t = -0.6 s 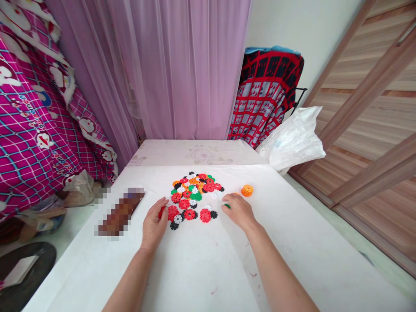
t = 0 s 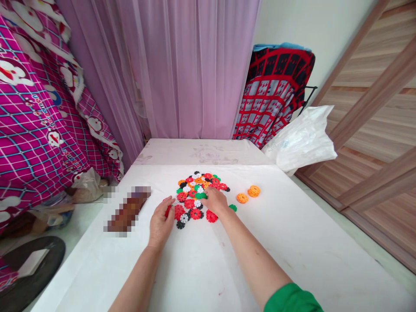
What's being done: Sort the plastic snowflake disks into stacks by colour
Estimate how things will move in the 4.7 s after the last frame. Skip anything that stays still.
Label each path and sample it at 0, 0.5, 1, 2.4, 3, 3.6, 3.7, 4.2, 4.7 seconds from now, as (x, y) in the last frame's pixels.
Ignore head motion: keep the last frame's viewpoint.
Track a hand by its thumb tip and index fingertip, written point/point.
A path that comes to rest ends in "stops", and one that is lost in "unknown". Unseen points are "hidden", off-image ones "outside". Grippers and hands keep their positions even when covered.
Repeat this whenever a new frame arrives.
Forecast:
green snowflake disk: (203, 196) (238, 203) (232, 207) (231, 209) hidden hidden hidden hidden hidden
green snowflake disk: (198, 196) (198, 196) (198, 196) (237, 203) (233, 208) (233, 209) (233, 209) (233, 209) hidden
green snowflake disk: hidden (204, 199) (204, 199) (204, 199) (204, 199) (204, 199) (204, 199) (226, 194) (232, 206)
right hand: (203, 199)/(204, 195) (237, 206)/(239, 203) (233, 211)/(234, 206) (237, 205)/(236, 202) (233, 213)/(230, 204) (215, 204)/(212, 199) (208, 204)/(205, 199) (226, 197)/(224, 194) (235, 210)/(233, 207)

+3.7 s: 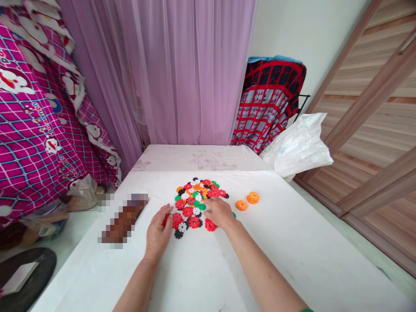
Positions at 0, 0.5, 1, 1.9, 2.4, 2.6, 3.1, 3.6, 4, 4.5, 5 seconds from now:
green snowflake disk: (202, 207) (225, 201) (232, 214) (232, 215) (232, 215) hidden hidden hidden hidden hidden hidden
green snowflake disk: (197, 204) (197, 204) (197, 204) (196, 203) (233, 210) (232, 212) hidden hidden hidden hidden hidden
stack of green disks: hidden hidden hidden hidden hidden hidden (232, 214) (254, 217) (261, 207) stops
left hand: (170, 215)/(173, 208) (170, 215)/(173, 207) (169, 215)/(172, 208) (169, 214)/(171, 207) (167, 213)/(170, 206) (167, 213)/(170, 207) (168, 214)/(170, 207) (167, 213)/(169, 207) (167, 213)/(169, 206) (163, 213)/(167, 206) (205, 232)/(199, 215)
right hand: (207, 211)/(204, 205) (225, 204)/(224, 201) (234, 217)/(233, 214) (197, 207)/(196, 202) (237, 215)/(236, 209) (235, 217)/(234, 211) (232, 220)/(227, 206) (253, 219)/(251, 208) (259, 208)/(258, 199) (269, 214)/(267, 208) (245, 223)/(238, 220)

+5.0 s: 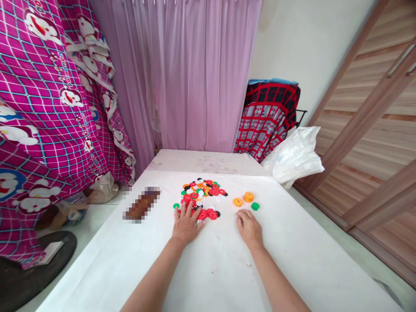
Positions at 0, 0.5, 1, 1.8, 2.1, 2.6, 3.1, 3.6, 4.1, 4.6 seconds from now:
green snowflake disk: (176, 205) (176, 205) (179, 205) (255, 204) (258, 204) (256, 205) hidden hidden hidden hidden
left hand: (205, 220)/(201, 207) (177, 210)/(176, 202) (179, 203)/(179, 206) (202, 209)/(199, 209) (199, 209)/(196, 207) (196, 208)/(194, 206) (194, 213)/(189, 201) (193, 207)/(191, 195) (184, 208)/(186, 208) (187, 206)/(188, 204)
right hand: (240, 217)/(235, 215) (228, 220)/(222, 215) (228, 219)/(223, 217) (256, 206)/(256, 207) (262, 203)/(262, 205) (261, 204)/(259, 205) (236, 210)/(233, 209) (204, 198)/(202, 192) (214, 202)/(211, 203) (206, 199)/(205, 198)

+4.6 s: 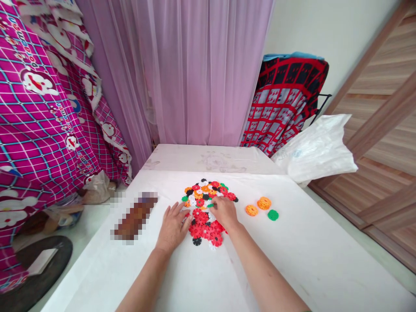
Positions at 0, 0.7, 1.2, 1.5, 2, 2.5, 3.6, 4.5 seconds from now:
green snowflake disk: (211, 205) (209, 207) (248, 205) (278, 210) (273, 212) hidden hidden hidden
left hand: (190, 217)/(191, 212) (188, 217)/(190, 213) (187, 216)/(189, 212) (187, 216)/(188, 211) (187, 216)/(187, 212) (186, 216)/(187, 212) (193, 214)/(192, 205) (198, 229)/(198, 215)
right hand: (212, 205)/(211, 204) (208, 208)/(210, 207) (247, 207)/(246, 200) (278, 212)/(285, 208) (274, 214)/(276, 207) (272, 215)/(269, 209) (210, 208)/(205, 204) (216, 210)/(212, 210)

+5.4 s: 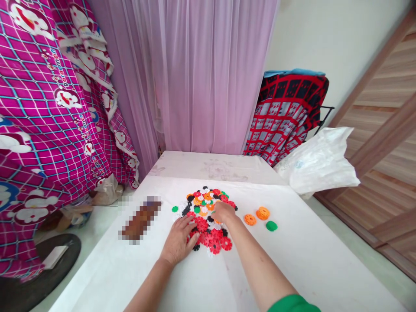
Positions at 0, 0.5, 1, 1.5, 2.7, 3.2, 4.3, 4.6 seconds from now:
green snowflake disk: (214, 213) (228, 214) (275, 222) (271, 225) hidden hidden hidden hidden
green snowflake disk: hidden hidden hidden hidden (217, 199) (218, 199) (275, 223) (272, 223)
left hand: (198, 234)/(198, 225) (195, 233)/(197, 225) (194, 232)/(195, 224) (193, 231)/(194, 224) (189, 226)/(190, 217) stops
right hand: (214, 217)/(213, 214) (230, 212)/(226, 210) (280, 221)/(280, 223) (277, 222)/(275, 224) (204, 221)/(201, 212) (220, 201)/(219, 199) (274, 224)/(274, 223) (272, 226)/(273, 224)

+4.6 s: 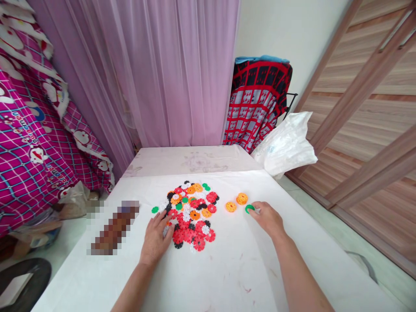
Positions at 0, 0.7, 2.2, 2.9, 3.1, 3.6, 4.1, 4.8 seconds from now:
red snowflake disk: hidden hidden (213, 209) (220, 218) stops
left hand: (171, 225)/(172, 217) (194, 252)/(190, 225) (171, 228)/(172, 218) stops
right hand: (251, 209)/(252, 208) (200, 237)/(196, 227) (218, 215)/(212, 207) (224, 210)/(220, 208) (222, 213)/(219, 215) (220, 226)/(217, 216) (221, 222)/(217, 217) (194, 222)/(193, 215)

